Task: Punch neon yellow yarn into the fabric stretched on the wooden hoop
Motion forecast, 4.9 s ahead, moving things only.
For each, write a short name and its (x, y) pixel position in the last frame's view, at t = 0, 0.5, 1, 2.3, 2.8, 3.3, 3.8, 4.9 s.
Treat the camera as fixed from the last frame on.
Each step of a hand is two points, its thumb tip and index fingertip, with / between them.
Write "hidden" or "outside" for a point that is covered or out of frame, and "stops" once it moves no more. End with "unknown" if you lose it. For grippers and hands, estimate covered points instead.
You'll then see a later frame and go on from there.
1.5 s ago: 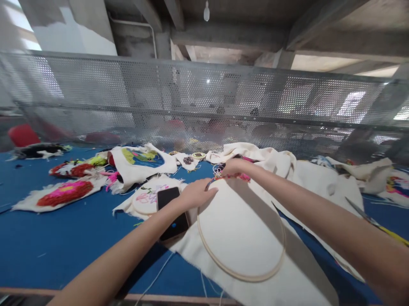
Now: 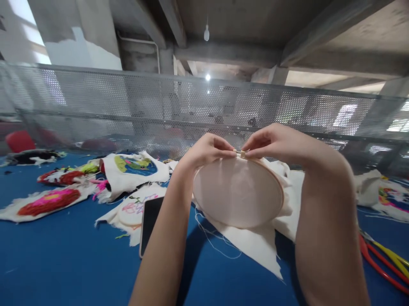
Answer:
wooden embroidery hoop with white fabric: (238, 191) (242, 196) (249, 199) (253, 204) (252, 200) stops
left hand: (237, 155)/(236, 155) (242, 160)/(240, 160) (242, 154)/(240, 154) (191, 188)/(198, 187) (205, 187)/(204, 183) (225, 136)/(223, 138) (250, 148)/(248, 141) (250, 147)/(252, 142)
right hand: (246, 156)/(244, 157) (253, 163)/(236, 151) (253, 160)/(240, 152) (265, 161)/(254, 154) (260, 158)/(250, 153) (257, 158)/(245, 152) (262, 159)/(249, 151) (262, 158)/(249, 151)

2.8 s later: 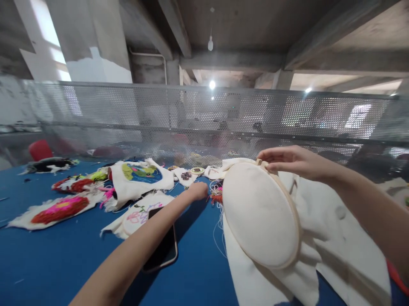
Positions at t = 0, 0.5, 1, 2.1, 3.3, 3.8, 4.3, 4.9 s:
left hand: (210, 195)/(209, 191) (229, 144)/(228, 146) (256, 157)/(253, 150) (256, 155)/(258, 150) (254, 164)/(254, 145) (249, 163)/(251, 144) (252, 155)/(256, 144) (255, 154)/(259, 144)

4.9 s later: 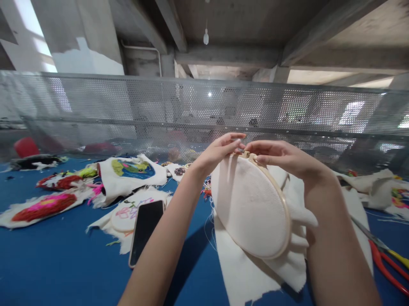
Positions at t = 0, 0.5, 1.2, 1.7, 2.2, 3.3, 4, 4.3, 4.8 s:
black smartphone in pink case: (146, 230) (146, 230) (146, 230) (146, 230) (156, 234) (178, 257) stops
left hand: (243, 145)/(248, 135) (244, 158)/(252, 139) (242, 153)/(248, 142) (229, 153)/(233, 145) (151, 234)/(159, 206) (224, 145)/(224, 154) (235, 149)/(236, 158) (234, 157)/(240, 150) (237, 159)/(241, 148)
right hand: (255, 159)/(243, 153) (256, 160)/(244, 154) (254, 160)/(242, 153) (251, 160)/(239, 152) (251, 161)/(240, 153) (250, 161)/(237, 151) stops

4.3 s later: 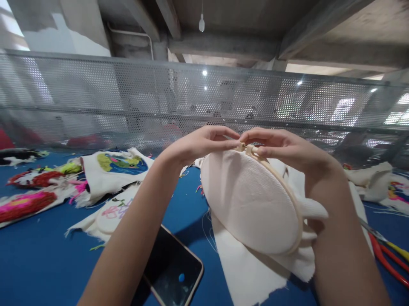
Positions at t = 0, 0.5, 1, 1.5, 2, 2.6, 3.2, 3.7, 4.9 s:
left hand: (238, 148)/(244, 141) (241, 150)/(245, 138) (243, 149)/(245, 139) (241, 151)/(245, 140) (239, 151)/(245, 143) (242, 157)/(247, 144) (242, 153)/(246, 143) (242, 149)/(245, 147) (245, 145)/(243, 150)

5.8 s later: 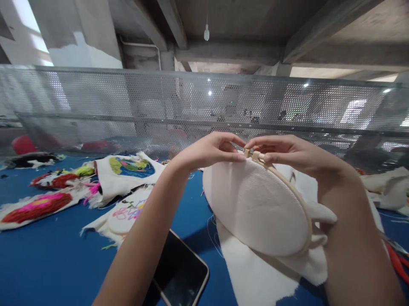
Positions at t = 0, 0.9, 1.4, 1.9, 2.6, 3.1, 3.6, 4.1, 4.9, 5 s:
left hand: (248, 157)/(251, 151) (246, 155)/(254, 150) (249, 146)/(249, 149) (249, 147)/(250, 140) (250, 145)/(245, 144) (248, 157)/(248, 148) (250, 149)/(245, 153) stops

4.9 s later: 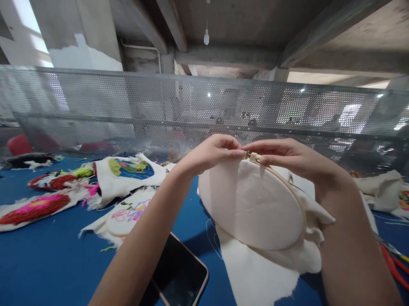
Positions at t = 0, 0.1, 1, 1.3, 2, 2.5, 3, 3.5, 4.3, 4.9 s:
wooden embroidery hoop with white fabric: (252, 202) (253, 204) (255, 205) (256, 206) (254, 207) (255, 207) (256, 205) (238, 191) stops
left hand: (246, 153)/(243, 157) (247, 154)/(245, 158) (250, 158)/(247, 157) (249, 155)/(247, 157) (248, 165)/(245, 156) (250, 157)/(246, 157) (249, 156)/(245, 156) (240, 149)/(234, 152) stops
right hand: (259, 160)/(241, 148) (260, 162)/(242, 150) (263, 164)/(243, 152) (262, 164)/(242, 151) (262, 165)/(243, 153) (262, 164)/(244, 153) (263, 165)/(242, 151) (251, 149)/(249, 152) (248, 149)/(252, 157) (247, 147)/(253, 153)

